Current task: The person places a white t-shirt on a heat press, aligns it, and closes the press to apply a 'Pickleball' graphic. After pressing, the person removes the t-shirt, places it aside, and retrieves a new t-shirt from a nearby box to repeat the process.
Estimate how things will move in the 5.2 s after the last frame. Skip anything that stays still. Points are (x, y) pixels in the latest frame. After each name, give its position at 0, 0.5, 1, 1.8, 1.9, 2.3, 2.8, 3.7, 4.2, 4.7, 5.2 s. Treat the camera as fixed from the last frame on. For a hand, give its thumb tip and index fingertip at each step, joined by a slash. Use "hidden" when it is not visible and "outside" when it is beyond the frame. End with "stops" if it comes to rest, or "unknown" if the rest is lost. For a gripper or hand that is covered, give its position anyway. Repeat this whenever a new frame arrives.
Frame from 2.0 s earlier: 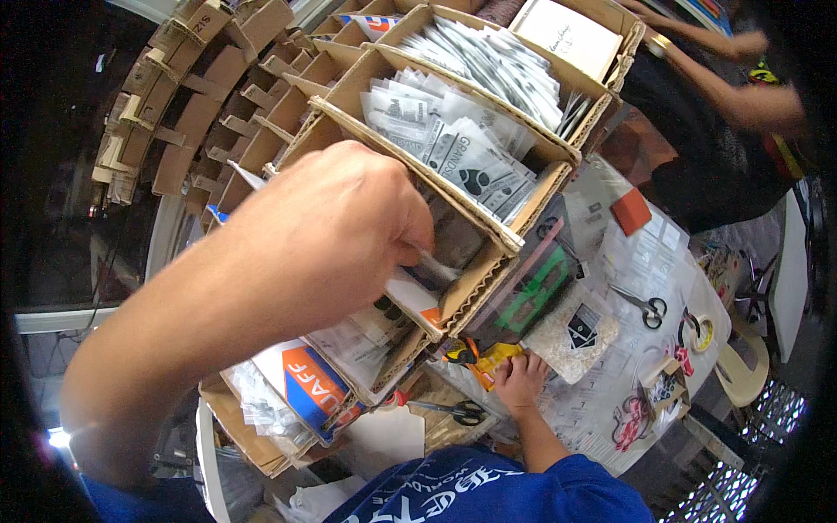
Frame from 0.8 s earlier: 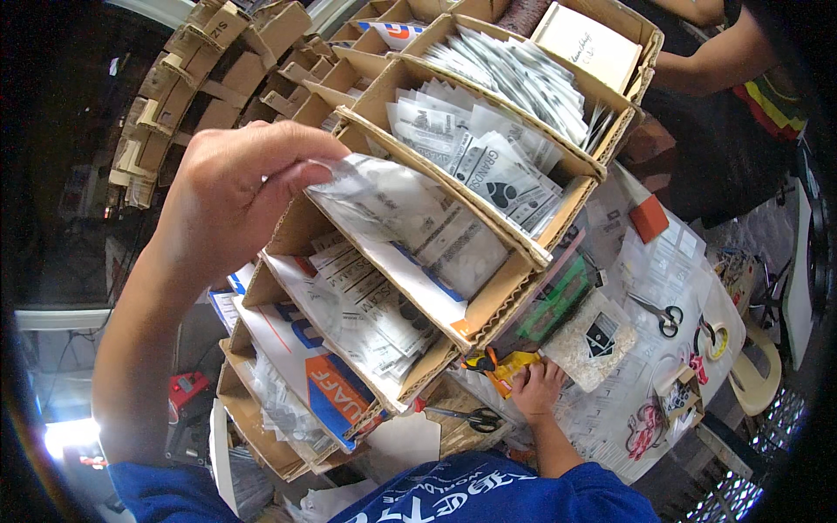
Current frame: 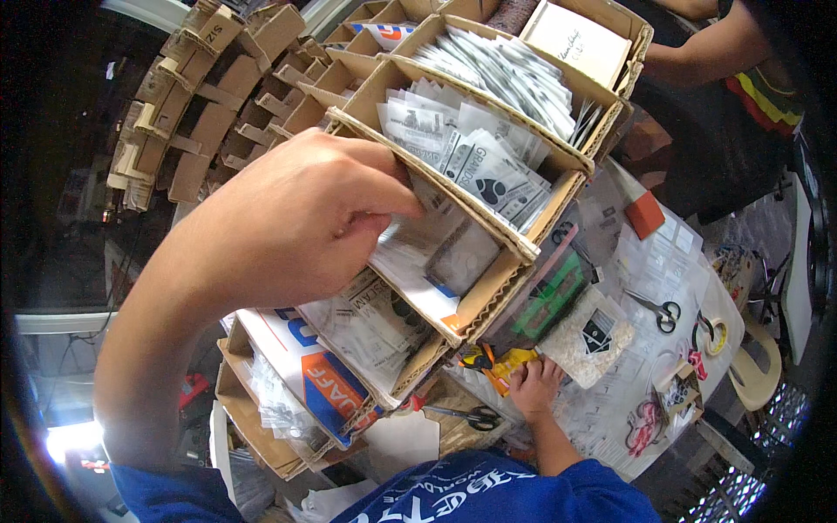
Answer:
bunch of translucent printed labels: (412, 231) (411, 229) (411, 227) (381, 214) (388, 199) (387, 220) (388, 221) (391, 221) (377, 204) (363, 202) (374, 210)
left hand: (360, 224)/(400, 220) (394, 266)/(428, 265) (340, 277)/(418, 271) (391, 230)/(381, 218) (363, 226)/(353, 210) (358, 228)/(343, 217) (361, 231)/(356, 207) (358, 236)/(357, 229) (340, 226)/(358, 203) (345, 211)/(358, 199) (351, 227)/(350, 209)

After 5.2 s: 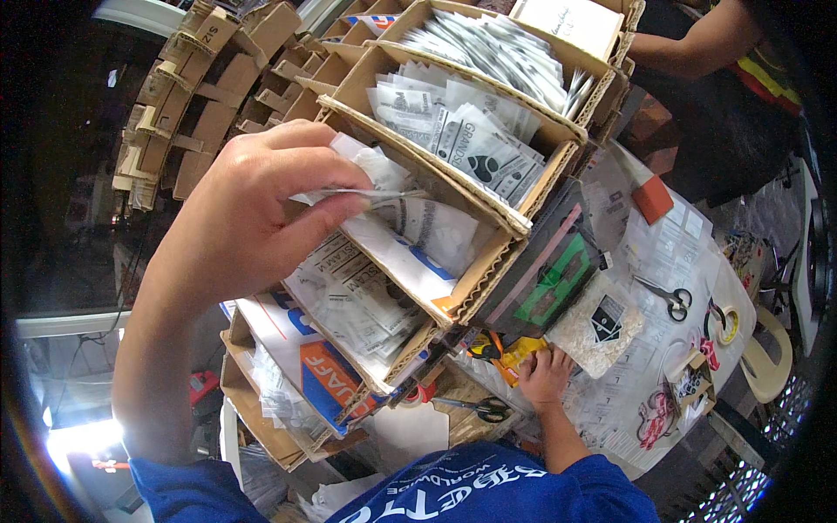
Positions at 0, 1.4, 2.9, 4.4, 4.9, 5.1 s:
tiered cardboard organizer: (425, 235) (425, 235) (425, 235) (350, 205) (349, 238) (359, 231)
left hand: (343, 210)/(342, 193) (205, 360)/(197, 343) (303, 434)/(299, 428) (190, 335)/(189, 323) (181, 370)/(179, 357) (188, 363)/(186, 347)
right hand: (529, 360)/(540, 354) (533, 349)/(544, 345) (545, 332)/(553, 331) (525, 353)/(537, 349) (418, 350)/(400, 326) (412, 336)/(402, 315)

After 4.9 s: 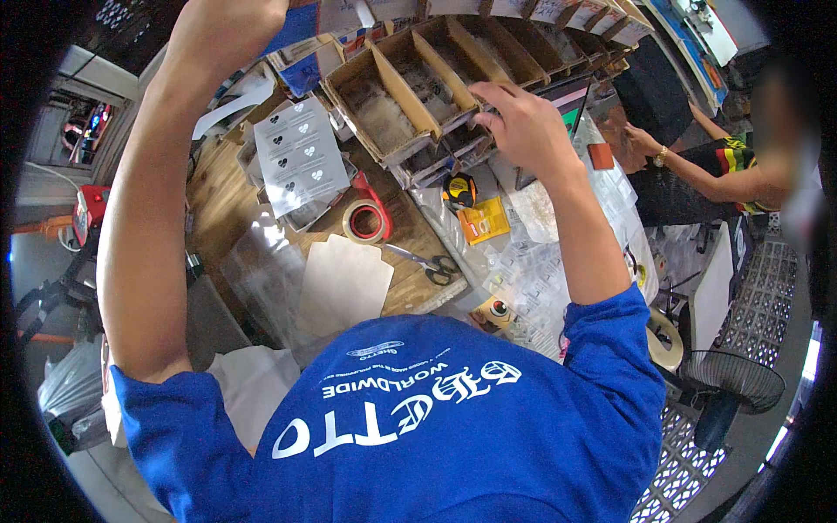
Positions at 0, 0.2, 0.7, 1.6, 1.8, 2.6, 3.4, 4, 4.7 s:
tiered cardboard organizer: (458, 33) (463, 33) (439, 52) (452, 38) (452, 38) (438, 36) (452, 33) stops
black tablet: (565, 115) (565, 115) (565, 115) (565, 115) (562, 128) (585, 159) (588, 164) (598, 168) (582, 155)
left hand: outside outside (333, 85)/(321, 80) (500, 110)/(520, 83) (504, 103)/(523, 74) (486, 84)/(519, 64) (540, 81)/(545, 83) (548, 68)/(560, 72) (348, 255)/(349, 246)
right hand: (479, 115)/(478, 91) (480, 104)/(480, 87) (478, 111)/(476, 90) (586, 127)/(571, 129) (595, 108)/(561, 106) (630, 170)/(600, 152) (616, 168)/(592, 158) (622, 173)/(597, 161) (623, 163)/(596, 153)

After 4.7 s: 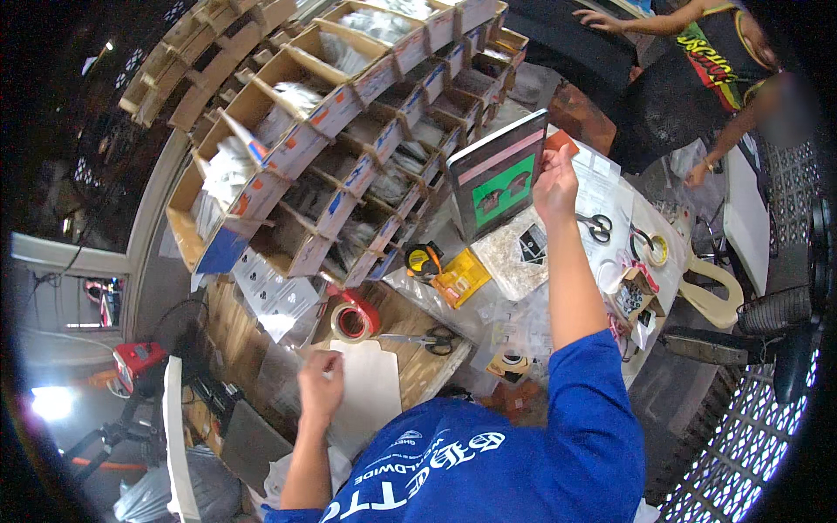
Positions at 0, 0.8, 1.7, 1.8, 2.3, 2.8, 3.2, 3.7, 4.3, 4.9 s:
black tablet: (497, 177) (510, 172) (508, 176) (505, 173) (489, 170) (479, 168) (479, 172) (476, 190) stops
left hand: (338, 360)/(336, 352) (415, 381)/(415, 358) (388, 343)/(385, 334) (337, 310)/(342, 303) (260, 254)/(276, 241) (264, 258)/(282, 246) (263, 253)/(273, 240) (235, 242)/(242, 226) (273, 257)/(282, 237) (313, 259)/(305, 239)
right hand: (571, 147)/(538, 153) (584, 134)/(550, 141) (574, 135)/(548, 148) (569, 134)/(545, 147) (541, 123)/(524, 138) (502, 104)/(507, 87) (489, 95)/(488, 93) (486, 122)/(484, 111) (485, 73)/(483, 80) (477, 41)/(465, 47)

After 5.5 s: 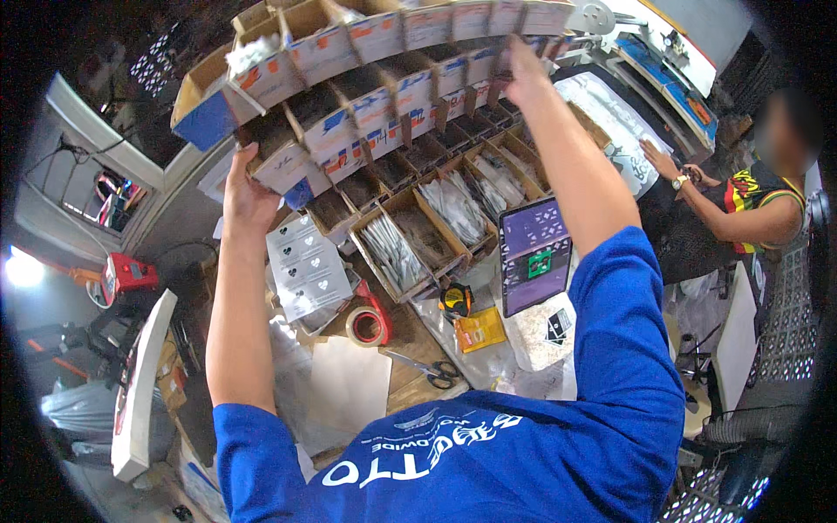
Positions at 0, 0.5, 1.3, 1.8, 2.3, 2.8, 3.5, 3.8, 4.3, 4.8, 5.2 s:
tiered cardboard organizer: (379, 85) (375, 108) (370, 88) stops
black tablet: (535, 255) (535, 255) (541, 277) (522, 297) (539, 274) (553, 258) stops
clear tub with black logo: (545, 333) (545, 333) (545, 333) (545, 333) (545, 333) (554, 343) (560, 338) (563, 332) (567, 327) stops
stack of white printed labels: (497, 177) (497, 177) (497, 177) (497, 177) (497, 177) (497, 177) (497, 192) (497, 194) (498, 196) (494, 187) (499, 174)
left hand: (248, 144)/(261, 137) (241, 143)/(258, 152) (424, 249)/(424, 235) (484, 277)/(484, 272) (493, 264)/(485, 261) (487, 180)/(493, 173) (484, 188)/(494, 176) (483, 188)/(488, 179) (484, 190)/(488, 183) (486, 174)/(492, 167) (490, 156)/(497, 150)
right hand: (507, 34)/(500, 37) (512, 103)/(517, 107) (545, 228)/(552, 224) (507, 260)/(518, 253) (574, 289)/(580, 283) (592, 336)/(574, 330) stops

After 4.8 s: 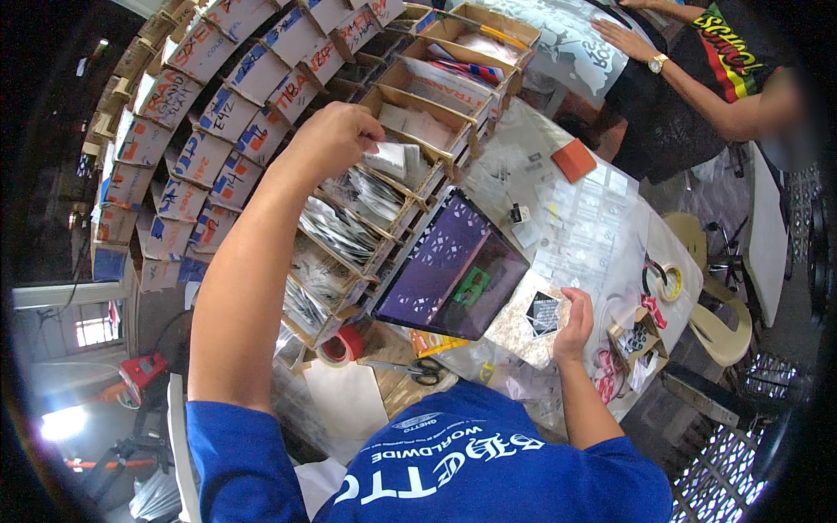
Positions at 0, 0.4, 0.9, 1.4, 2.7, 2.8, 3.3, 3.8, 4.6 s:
clear tub with black logo: (531, 319) (530, 324) (528, 332) (523, 356) stops
stack of white printed labels: (391, 160) (384, 146) (352, 169) (320, 212) (343, 291) (339, 298) (350, 294) (362, 301) (357, 305)
left hand: (372, 150)/(379, 137) (362, 131)/(368, 117) (316, 191)/(325, 180) (294, 237)/(294, 231) (284, 285)/(295, 272) (287, 298)/(299, 282) (315, 307)/(313, 283) (331, 316)/(336, 291) (339, 317)/(332, 291)
right hand: (580, 299)/(564, 295) (580, 298)/(563, 293) (580, 294)/(565, 290) (602, 287)/(588, 277) (387, 299)/(371, 249) (382, 298)/(373, 245) (394, 287)/(382, 232) (384, 291)/(380, 237) (389, 288)/(373, 244)

